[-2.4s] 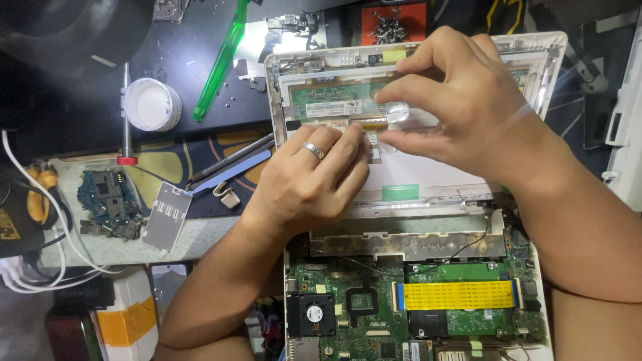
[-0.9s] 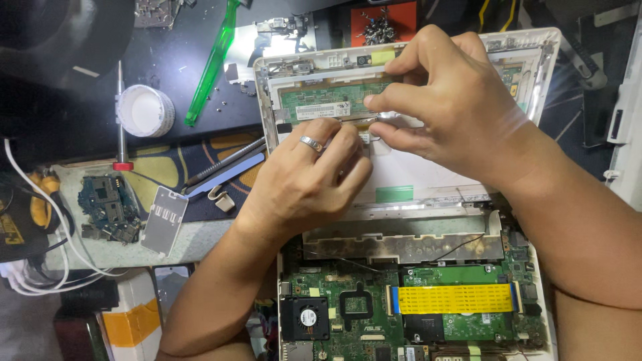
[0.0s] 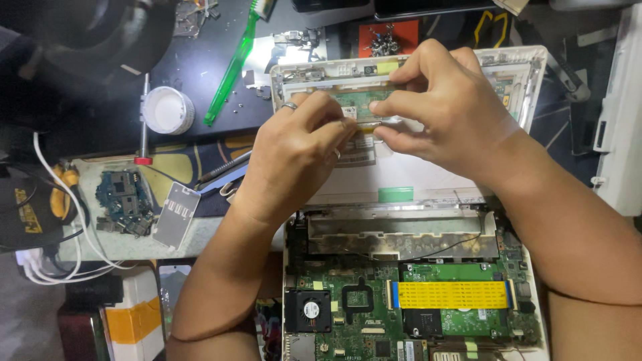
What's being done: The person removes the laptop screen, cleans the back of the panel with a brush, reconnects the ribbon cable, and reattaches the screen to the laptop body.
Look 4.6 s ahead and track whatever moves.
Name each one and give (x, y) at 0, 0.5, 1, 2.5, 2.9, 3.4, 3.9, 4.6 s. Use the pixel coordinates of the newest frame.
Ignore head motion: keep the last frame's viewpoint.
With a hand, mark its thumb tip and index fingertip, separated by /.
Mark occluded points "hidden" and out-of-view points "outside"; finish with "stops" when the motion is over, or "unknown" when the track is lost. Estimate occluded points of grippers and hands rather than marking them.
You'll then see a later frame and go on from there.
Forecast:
left hand: (349, 133)/(353, 125) (347, 128)/(347, 130) (343, 154)/(352, 134) (354, 147)/(346, 135) (358, 141)/(350, 131) (350, 161)/(342, 157) (357, 154)/(355, 138) (351, 131)/(355, 117)
right hand: (381, 136)/(378, 109) (384, 130)/(382, 109) (384, 152)/(381, 125) (383, 136)/(389, 131) (381, 138)/(386, 129) (410, 141)/(386, 134) (407, 135)/(369, 136) (381, 130)/(388, 120)

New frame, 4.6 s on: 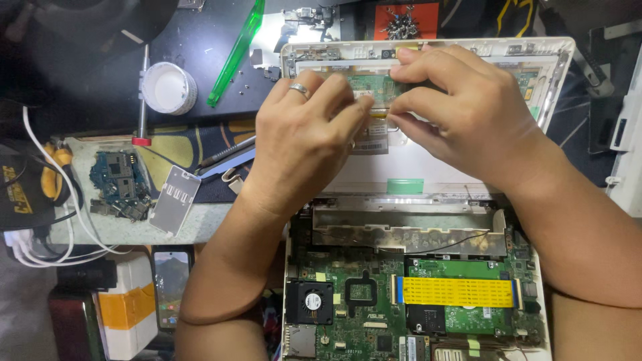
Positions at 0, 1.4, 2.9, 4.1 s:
laptop LCD screen panel: (412, 129) (413, 138) (411, 144) (423, 162)
display ribbon cable with taped connector: (376, 115) (376, 122) (379, 136) (379, 136)
left hand: (361, 116)/(367, 101) (357, 120)/(360, 111) (307, 173)/(304, 157) (324, 129)/(315, 96)
right hand: (393, 116)/(402, 105) (392, 129)/(385, 109) (494, 143)/(510, 120) (558, 151)/(578, 113)

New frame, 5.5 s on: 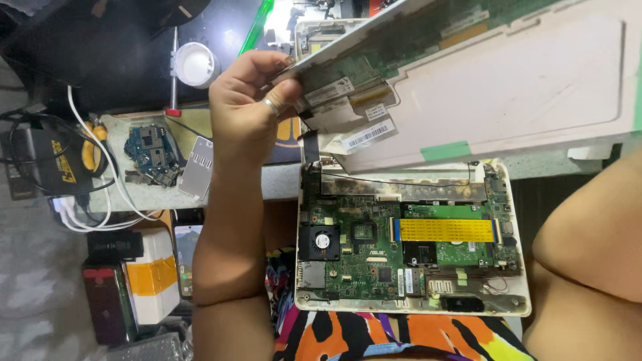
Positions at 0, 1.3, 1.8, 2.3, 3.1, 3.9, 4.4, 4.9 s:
laptop LCD screen panel: (476, 88) (472, 110) (462, 86) (449, 72) (425, 79) (425, 87) (420, 88) (420, 94)
display ribbon cable with taped connector: (369, 99) (410, 106) hidden hidden hidden hidden hidden hidden
left hand: (297, 82)/(290, 63) (334, 184)/(309, 147) (303, 155)/(298, 142) (366, 261)/(367, 220) (307, 124)/(306, 92) (311, 139)/(299, 93) (311, 140)/(297, 99) (312, 141)/(300, 100)
right hand: (599, 62)/(605, 44) (579, 76)/(573, 62) (590, 74)/(577, 66) (559, 60)/(541, 48) (534, 59)/(540, 32) (545, 65)/(513, 50) (528, 64)/(497, 62) (518, 71)/(505, 66)

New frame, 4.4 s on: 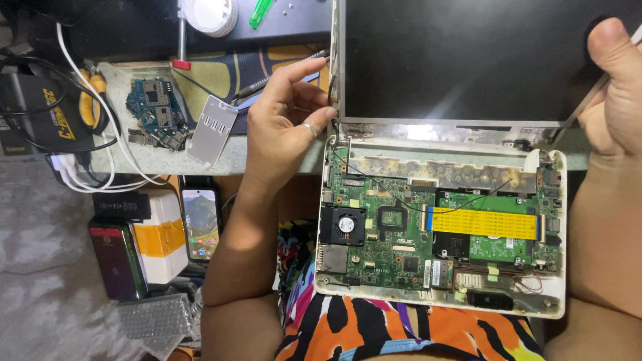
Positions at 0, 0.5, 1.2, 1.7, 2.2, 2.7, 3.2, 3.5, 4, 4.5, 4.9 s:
laptop LCD screen panel: (466, 55) (465, 62) (452, 65) (447, 65) (448, 69) (448, 70) (451, 66) (451, 67) (471, 68) stops
left hand: (332, 112)/(320, 63) (333, 114)/(324, 65) (343, 56)/outside (339, 56)/outside (345, 53)/outside (348, 57)/outside (348, 55)/outside (352, 55)/outside (358, 52)/(336, 6) (359, 52)/(335, 23) (362, 51)/outside
right hand: (607, 29)/(562, 26) (591, 38)/(572, 31) (569, 60)/outside (568, 67)/(609, 52) (573, 65)/(604, 55) (565, 64)/(606, 50) (537, 131)/(626, 27) (515, 147)/(614, 24) (493, 139)/(487, 86) (428, 157)/(369, 135) (421, 161)/(370, 133)

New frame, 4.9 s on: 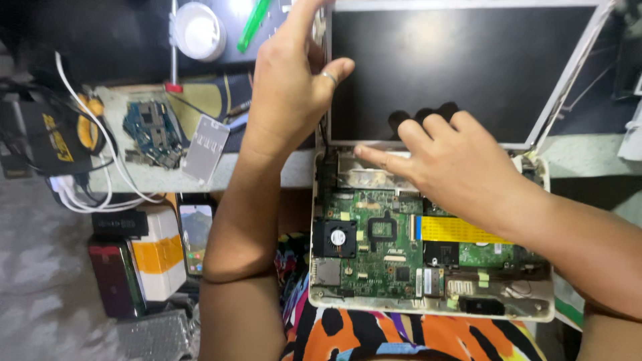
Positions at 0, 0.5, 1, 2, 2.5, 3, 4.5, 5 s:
laptop LCD screen panel: (451, 75) (443, 72) (440, 69) (439, 59) (439, 69) (439, 68) (435, 78) (432, 68)
left hand: (347, 66)/(326, 0) (355, 64)/outside (348, 60)/outside (356, 51)/(336, 24) (360, 43)/(350, 46) (351, 41)/(345, 31) (375, 84)/(383, 65) (373, 61)/(375, 59)
right hand: (410, 170)/(359, 144) (479, 67)/outside (450, 35)/(468, 0) (438, 39)/outside (441, 44)/outside (431, 59)/(441, 6) (484, 42)/(477, 16) (469, 31)/(504, 23)

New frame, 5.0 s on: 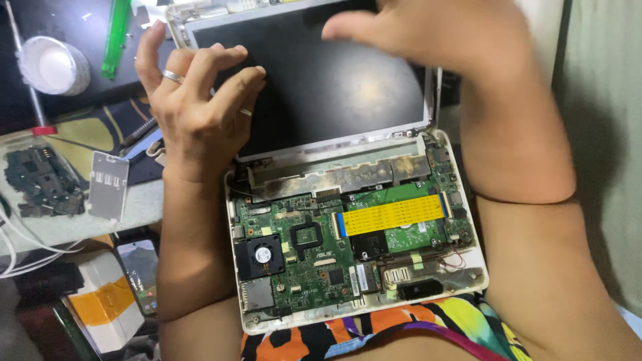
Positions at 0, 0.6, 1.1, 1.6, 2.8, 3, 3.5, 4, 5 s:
laptop LCD screen panel: (319, 78) (308, 81) (305, 79) (309, 79) (316, 79) stops
silver screwdriver with red cap: (30, 85) (30, 85) (30, 85) (31, 111) (86, 190) (167, 139) (108, 135) (48, 131) (92, 83)
left hand: (258, 81)/(259, 78) (172, 103)/(179, 96) (106, 115)/(95, 118) (23, 136)/(2, 135) (39, 176)/(11, 172) (159, 136)/(132, 130) (175, 134)/(147, 120) (64, 125)/outside (108, 83)/outside
right hand: (350, 35)/(381, 23) (306, 63)/(292, 33) (301, 44)/(292, 30) (309, 43)/(299, 30) (305, 45)/(301, 34) (307, 45)/(299, 35) (310, 45)/(302, 30) (316, 45)/(307, 32) (311, 48)/(304, 36)

